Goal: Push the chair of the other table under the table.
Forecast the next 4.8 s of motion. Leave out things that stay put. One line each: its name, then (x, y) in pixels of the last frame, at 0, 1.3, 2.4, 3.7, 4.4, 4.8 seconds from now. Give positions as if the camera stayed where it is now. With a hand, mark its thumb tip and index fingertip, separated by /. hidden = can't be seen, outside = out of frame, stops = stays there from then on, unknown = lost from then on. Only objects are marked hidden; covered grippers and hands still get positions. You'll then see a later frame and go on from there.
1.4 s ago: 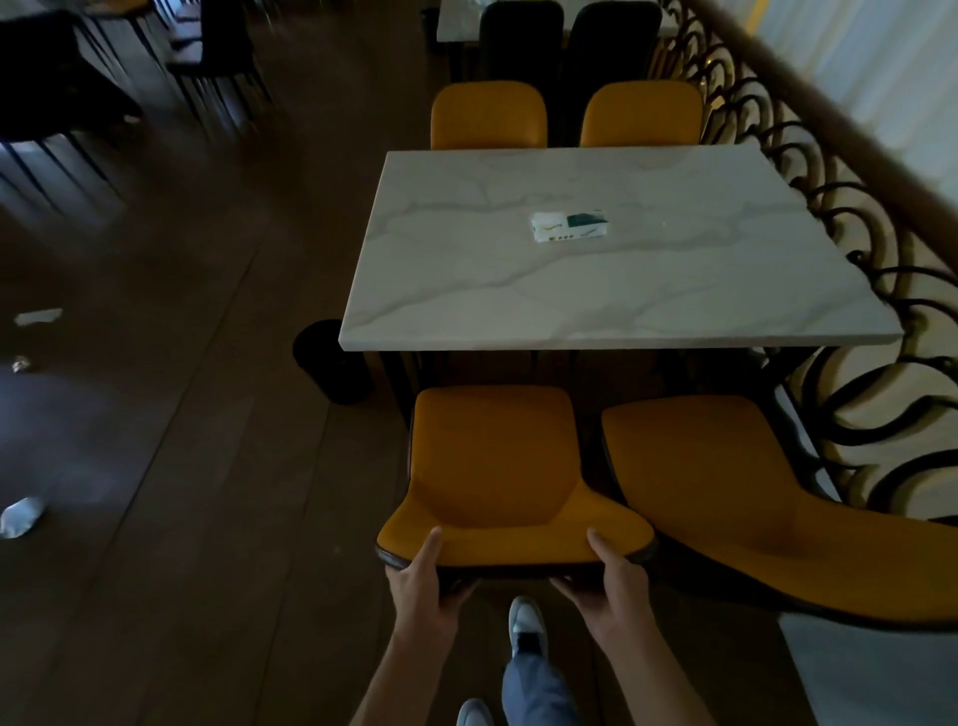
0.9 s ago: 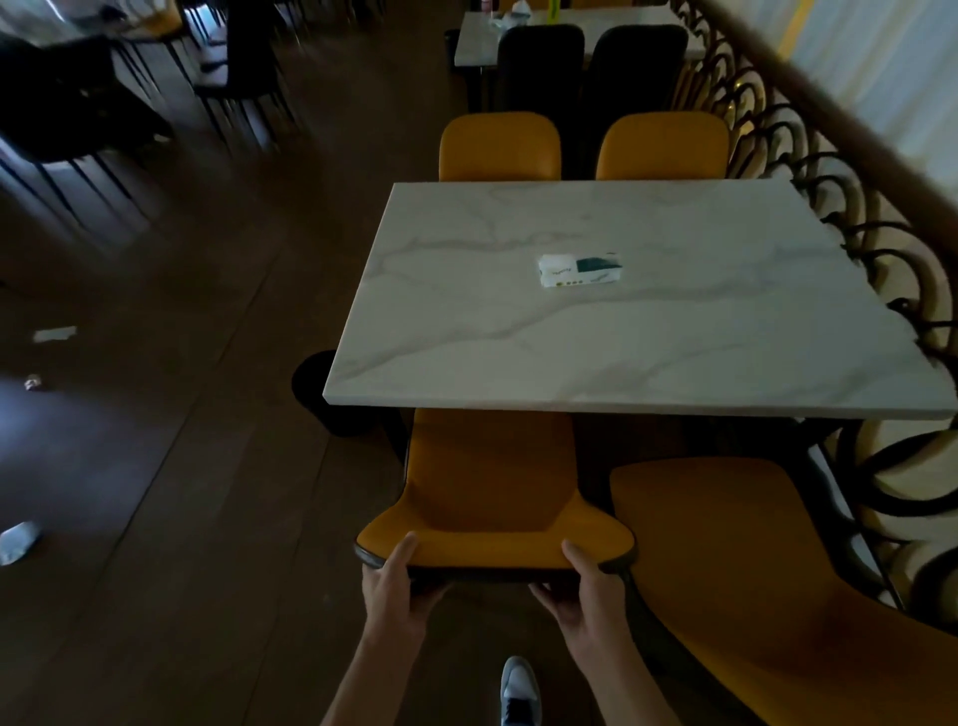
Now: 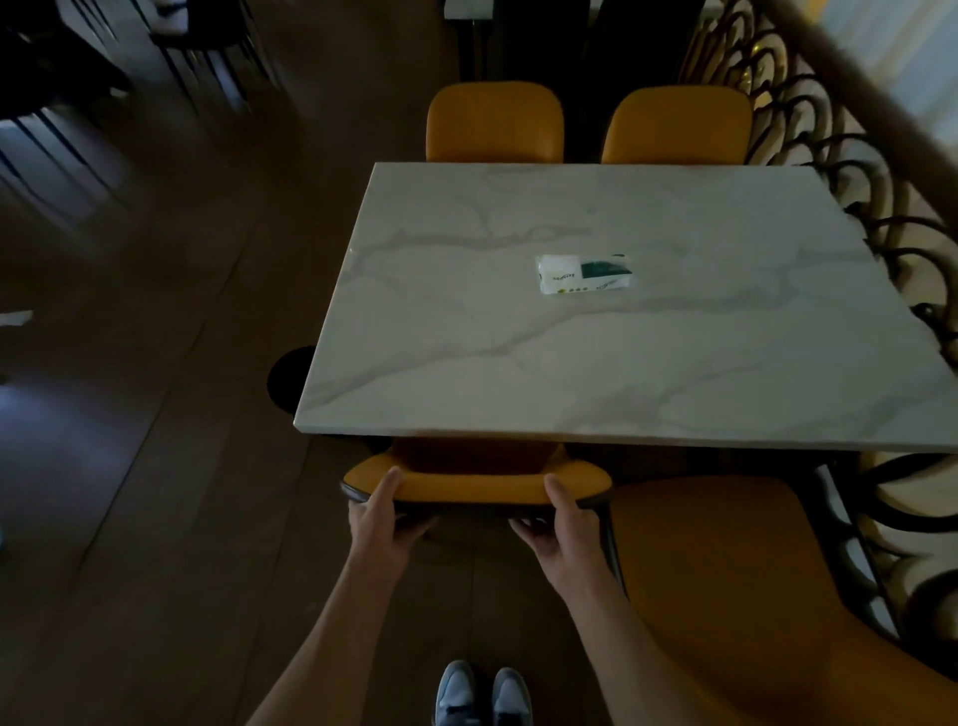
orange chair with black back: (476, 476) (494, 490) stops
left hand: (408, 472)/(383, 477) (418, 452)/(366, 386) outside outside outside outside
right hand: (540, 482)/(541, 486) (552, 464)/(617, 409) outside outside outside outside

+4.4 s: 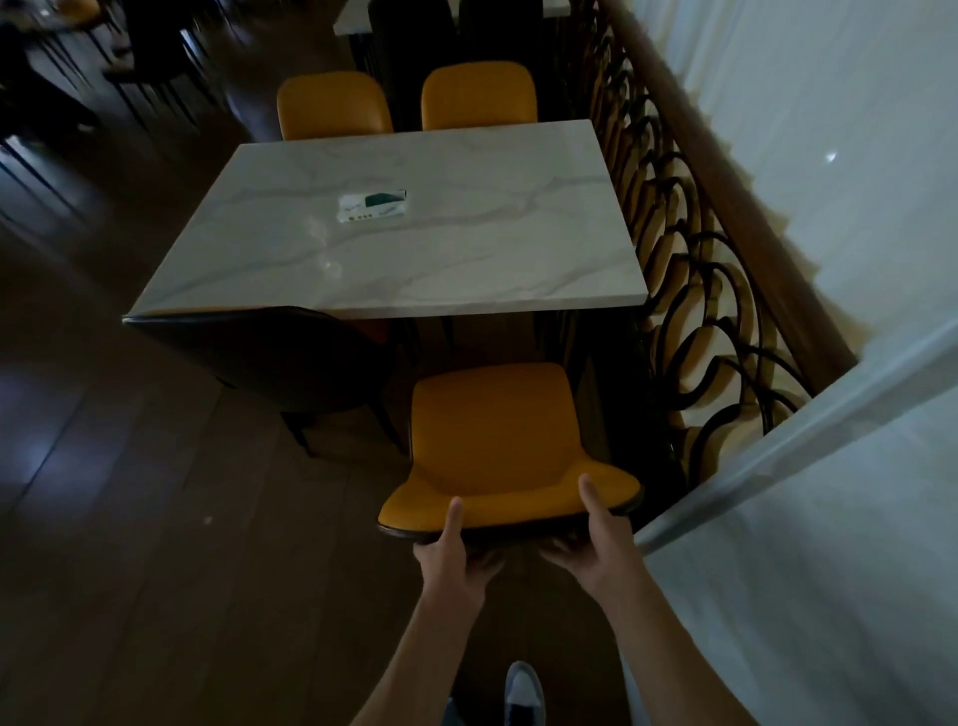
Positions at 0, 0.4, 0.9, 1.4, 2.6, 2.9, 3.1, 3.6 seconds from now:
orange chair with black back: (501, 457) (502, 458) (497, 446) (489, 407) (493, 365) stops
left hand: (470, 495)/(442, 515) (468, 492)/(423, 517) (455, 476)/(412, 486) (441, 408)/(407, 411) (449, 307)/(416, 320) (450, 304)/(415, 325) stops
right hand: (572, 480)/(573, 491) (569, 479)/(578, 485) (552, 468)/(564, 461) (526, 402)/(538, 402) (523, 301)/(533, 311) (524, 297)/(533, 305) (524, 295)/(531, 299) (521, 288)/(524, 307)

